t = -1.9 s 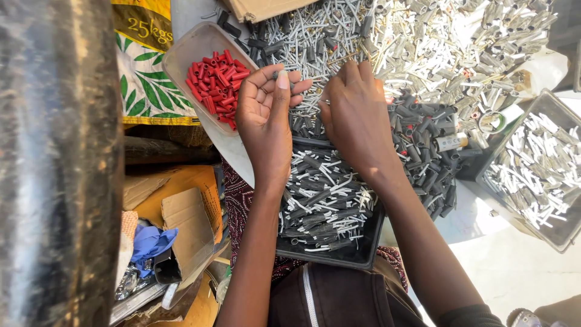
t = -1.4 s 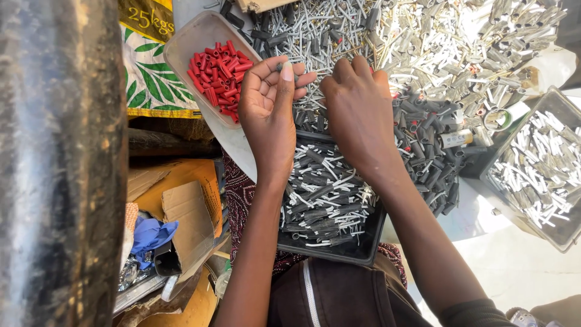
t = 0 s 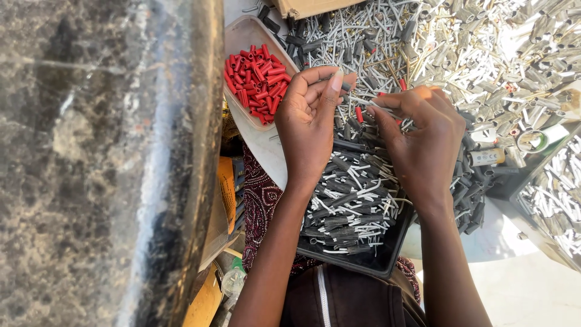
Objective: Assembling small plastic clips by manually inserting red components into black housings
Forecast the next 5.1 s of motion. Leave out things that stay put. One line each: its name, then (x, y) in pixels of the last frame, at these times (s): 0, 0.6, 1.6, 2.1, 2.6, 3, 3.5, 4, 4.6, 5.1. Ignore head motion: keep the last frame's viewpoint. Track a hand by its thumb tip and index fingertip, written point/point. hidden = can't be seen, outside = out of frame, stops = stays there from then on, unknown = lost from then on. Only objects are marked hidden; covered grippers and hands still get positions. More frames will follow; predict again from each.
dark gray plastic sleeve: (346, 86) (353, 91) (352, 89) (354, 89) (360, 94) (351, 90) (356, 94) (359, 97) (362, 98) (360, 103)
short white wire piece: hidden hidden hidden hidden hidden (398, 96) (377, 100) (375, 106) (371, 111) hidden
left hand: (338, 80)/(338, 75) (346, 83)/(344, 79) (343, 82)/(342, 79) (348, 83)/(345, 78) (356, 88)/(350, 81) (342, 82)/(342, 77) (349, 85)/(351, 79) (351, 87)/(355, 82) (358, 88)/(362, 80) (353, 85)/(364, 91)
right hand: (371, 105)/(379, 102) (377, 106)/(382, 103) (381, 98)/(380, 95) (371, 97)/(391, 78) (384, 104)/(386, 86) (400, 101)/(394, 96) (388, 103)/(384, 95) (387, 107)/(387, 109) (370, 113)/(385, 110) (360, 110)/(375, 99)

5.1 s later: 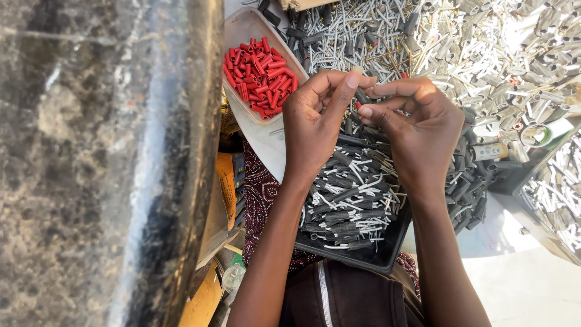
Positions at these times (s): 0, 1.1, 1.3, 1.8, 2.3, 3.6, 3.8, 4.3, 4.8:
dark gray plastic sleeve: (361, 96) (364, 92) (363, 93) (387, 106) (392, 122) (414, 106) (413, 111) hidden hidden
left hand: (354, 77)/(365, 84) (351, 78)/(355, 76) (352, 78)/(356, 77) (360, 87)/(368, 76) (305, 111)/(311, 101) (319, 142)/(312, 123) (313, 139)/(314, 125) (308, 132)/(314, 124) (303, 132)/(308, 123)
right hand: (361, 103)/(376, 92) (380, 96)/(379, 96) (379, 97)/(380, 91) (387, 117)/(387, 100) (399, 123)/(393, 114) (422, 112)/(427, 112) (417, 122)/(425, 118) (340, 169)/(337, 152) (423, 103)/(416, 108)

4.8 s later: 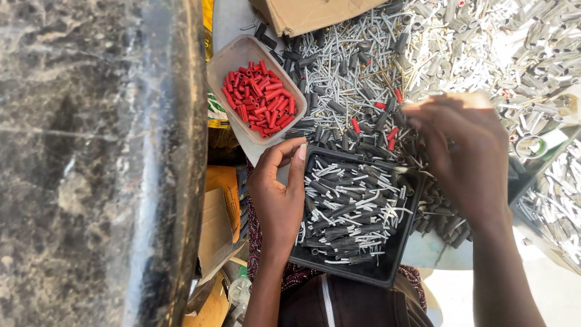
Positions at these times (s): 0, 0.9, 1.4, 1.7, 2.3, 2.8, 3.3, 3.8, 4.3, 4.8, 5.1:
dark gray plastic sleeve: hidden hidden hidden hidden hidden hidden hidden hidden (400, 92) (408, 63) (409, 74)
left hand: (299, 151)/(304, 142) (341, 107)/(339, 90) (340, 107)/(349, 96) (346, 106)/(349, 95) (351, 106)/(353, 97) (352, 104)/(353, 98) (354, 111)/(358, 98) (362, 113)/(358, 110) (370, 114)/(362, 104) (370, 104)/(363, 105) (365, 92)/(359, 94)
right hand: (414, 120)/(407, 124) (363, 123)/(372, 108) (381, 85)/(375, 73) (383, 91)/(379, 87) (395, 59)/(397, 63) (414, 16)/(397, 27) (373, 106)/(371, 95) (379, 128)/(395, 110) (393, 98)/(400, 94) (405, 67)/(402, 57) (400, 82)/(404, 60)

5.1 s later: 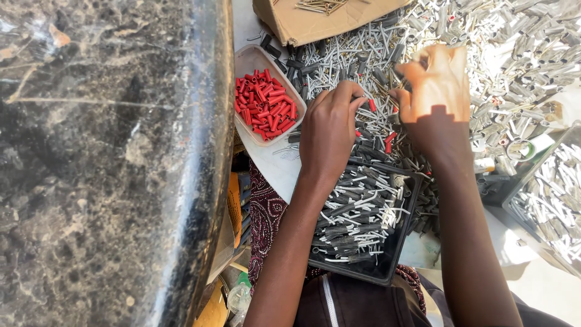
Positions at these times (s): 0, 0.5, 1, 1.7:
dark gray plastic sleeve: (404, 82) (405, 98) (364, 104) (359, 101)
right hand: (396, 89)/(400, 69) (392, 96)/(387, 99) (398, 104)/(400, 90) (396, 127)/(404, 129)

